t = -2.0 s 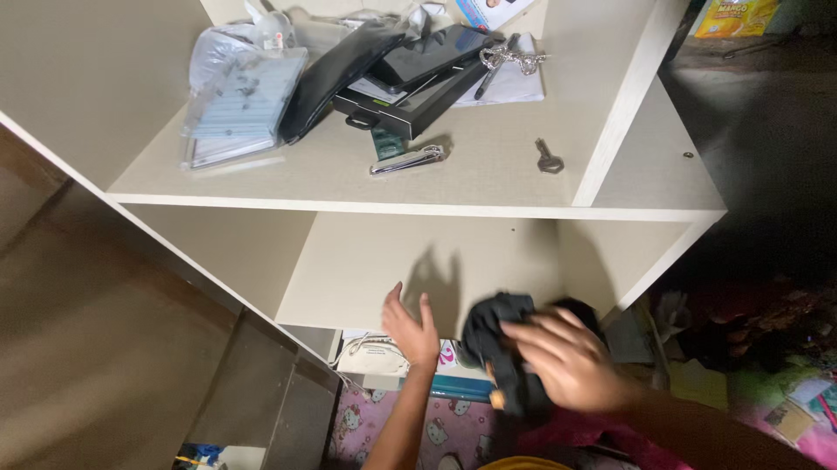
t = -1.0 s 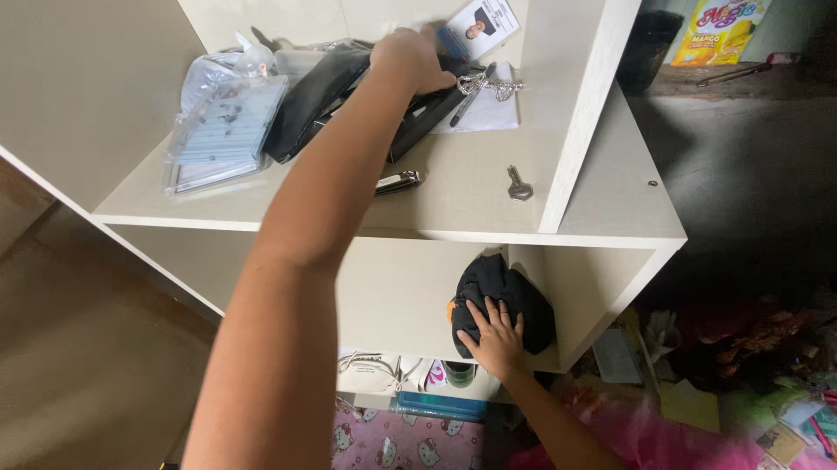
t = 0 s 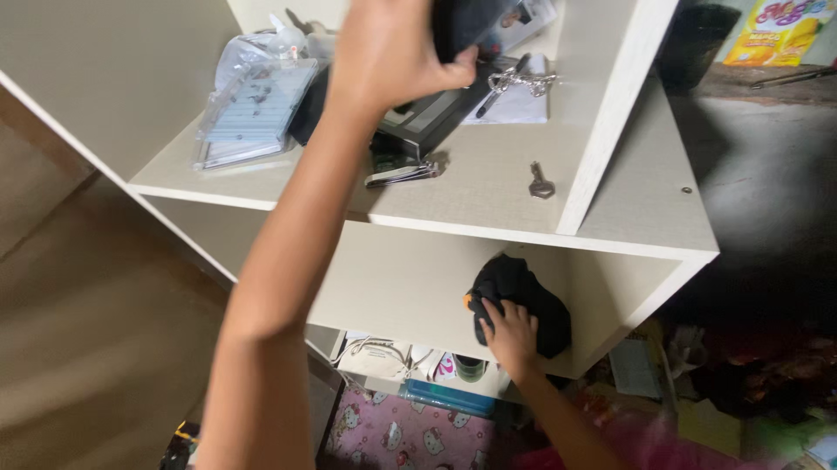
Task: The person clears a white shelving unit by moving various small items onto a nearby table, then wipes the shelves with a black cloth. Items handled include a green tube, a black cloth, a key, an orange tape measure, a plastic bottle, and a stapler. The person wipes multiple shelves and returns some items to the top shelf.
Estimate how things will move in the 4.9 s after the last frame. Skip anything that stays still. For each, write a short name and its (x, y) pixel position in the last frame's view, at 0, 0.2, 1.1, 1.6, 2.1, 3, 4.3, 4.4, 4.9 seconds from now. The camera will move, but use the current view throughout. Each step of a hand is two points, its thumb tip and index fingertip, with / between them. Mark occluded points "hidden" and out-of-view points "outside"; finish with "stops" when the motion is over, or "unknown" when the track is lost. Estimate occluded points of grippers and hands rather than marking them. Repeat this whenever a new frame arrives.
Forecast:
black cloth with orange tag: (519, 303) (525, 306) (354, 347) (399, 293) (364, 329) (290, 403) (313, 419) (324, 440) (325, 374)
dark smartphone: (471, 22) (206, 133) (320, 314) (343, 349) (303, 340) hidden (267, 417) (262, 435) outside
left hand: (451, 57)/outside (318, 175)/(204, 128) (346, 339)/(376, 324) (341, 332)/(354, 315) (336, 333)/(354, 312) (301, 413)/(309, 384) (293, 422)/(321, 389) (287, 430)/(318, 396) outside/(328, 421)
right hand: (480, 321)/(487, 300) (491, 304)/(499, 295) (348, 349)/(355, 327) (396, 283)/(383, 299) (358, 336)/(353, 331) (299, 425)/(290, 393) (306, 421)/(305, 393) (322, 463)/(317, 434) (292, 366)/(298, 352)

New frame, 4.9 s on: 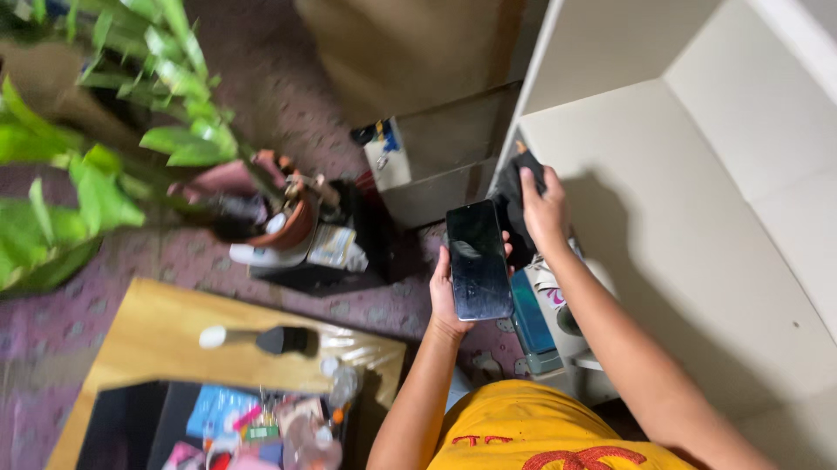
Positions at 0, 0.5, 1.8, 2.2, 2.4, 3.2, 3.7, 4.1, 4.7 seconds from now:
black cloth with orange tag: (522, 202) (450, 254) (387, 292) (421, 283) (451, 272) (643, 258) (630, 303) (647, 320) (636, 318)
dark smartphone: (477, 261) (460, 297) outside hidden hidden hidden hidden hidden hidden
left hand: (438, 242)/(491, 232) (429, 273)/(466, 267) outside outside outside (649, 221)/(656, 200) outside outside outside
right hand: (516, 169)/(523, 165) (439, 244)/(448, 225) (375, 274)/(379, 261) (417, 263)/(422, 250) (453, 246)/(456, 236) (680, 240)/(688, 229) (676, 288)/(665, 279) (681, 300)/(669, 290) (675, 299)/(660, 290)

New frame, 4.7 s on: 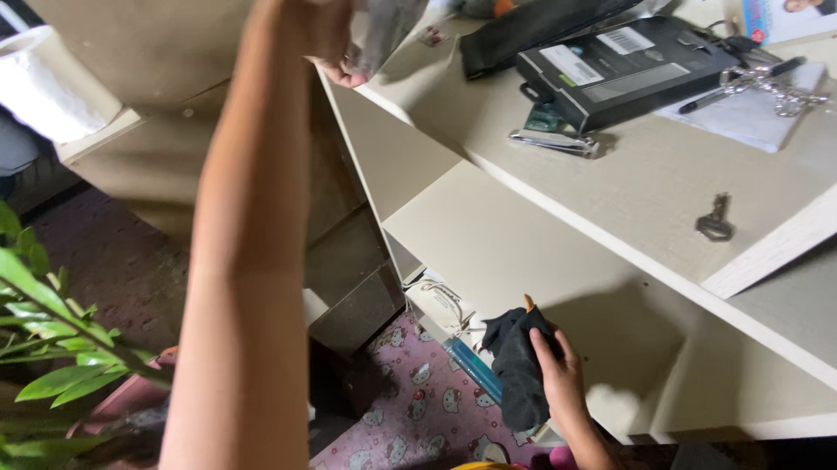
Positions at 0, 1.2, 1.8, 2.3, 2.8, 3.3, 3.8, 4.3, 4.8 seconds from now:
black cloth with orange tag: (521, 366) (335, 443) (314, 458) (322, 464) (360, 423) (490, 343) (513, 363) (519, 364) (440, 360)
clear plastic case with pale blue contents: (386, 33) (147, 437) outside outside outside stops
flat black pouch: (536, 31) hidden hidden hidden hidden hidden hidden hidden (392, 320)
left hand: (419, 33)/(379, 7) outside/(215, 408) outside outside outside (359, 228)/(311, 198) (528, 68)/(526, 52) (392, 39)/(399, 71) (390, 357)/(396, 320)
right hand: (535, 334)/(528, 329) (323, 398)/(318, 390) (300, 418)/(295, 412) (308, 424)/(304, 418) (365, 382)/(361, 373) (508, 310)/(502, 298) (542, 332)/(532, 320) (542, 338)/(533, 323) (437, 337)/(438, 313)

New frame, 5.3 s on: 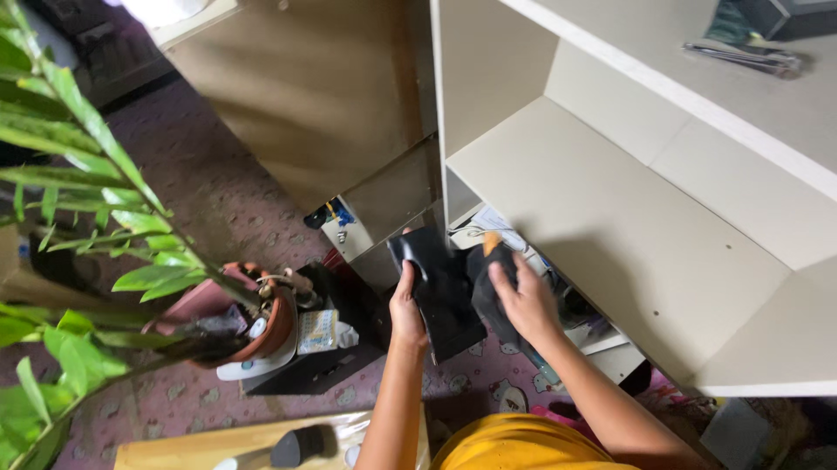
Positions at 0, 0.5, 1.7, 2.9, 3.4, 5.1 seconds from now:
black cloth with orange tag: (494, 287) (507, 249) (512, 264) (481, 239) (395, 326) (558, 253)
flat black pouch: (438, 290) (487, 277) (470, 292) (442, 301) (373, 318) hidden
left hand: (407, 263)/(417, 237) (475, 277)/(499, 268) (464, 263)/(484, 256) (401, 276)/(439, 253) (371, 310)/(394, 303) (633, 65)/outside
right hand: (489, 268)/(493, 258) (499, 237)/(503, 239) (484, 266)/(495, 263) (474, 221)/(473, 232) (382, 311)/(382, 306) (591, 228)/(580, 215)

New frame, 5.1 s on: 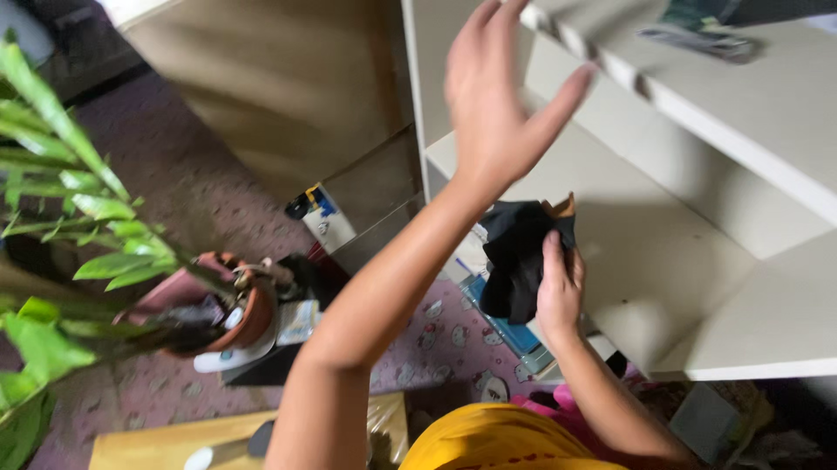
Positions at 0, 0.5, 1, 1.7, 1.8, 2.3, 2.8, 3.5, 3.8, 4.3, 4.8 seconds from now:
black cloth with orange tag: (523, 257) (589, 297) (566, 288) (550, 263) (553, 238) (497, 260) (507, 215) (447, 270) (469, 260) (493, 244) (430, 297)
black packaging box with white labels: (778, 8) outside outside (499, 222) (466, 223) (436, 248) (454, 285) (421, 242) (406, 241) (434, 253) (339, 251)
right hand: (554, 234)/(546, 220) (624, 279)/(618, 256) (613, 265)/(586, 250) (531, 214)/(523, 198) (533, 215)/(533, 197) (473, 255)/(481, 244) (463, 235)/(474, 218) (434, 319)/(426, 291) (454, 258)/(469, 236) (483, 228)/(464, 235) (416, 280)/(414, 280)

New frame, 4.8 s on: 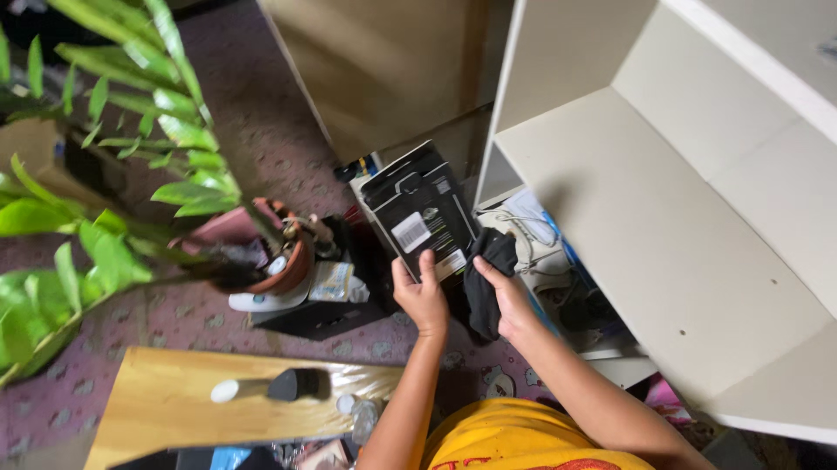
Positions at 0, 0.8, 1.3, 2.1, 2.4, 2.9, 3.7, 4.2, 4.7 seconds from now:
black cloth with orange tag: (489, 281) (392, 327) (398, 315) (691, 257) (669, 267) (665, 271) (662, 273) (664, 277) (542, 271)
black packaging box with white labels: (421, 215) (232, 461) outside hidden hidden hidden hidden hidden outside
white cotton swabs: hidden hidden hidden outside outside outside outside outside (485, 208)
left hand: (425, 251)/(422, 253) outside outside (622, 39)/(611, 5) outside outside outside outside (489, 207)/(498, 205)
right hand: (479, 261)/(474, 261) (385, 318)/(384, 306) (396, 297)/(395, 292) (673, 233)/(718, 232) (627, 267)/(661, 249) (624, 270)/(655, 249) (620, 274)/(651, 253) (640, 259)/(664, 251) (566, 231)/(531, 225)

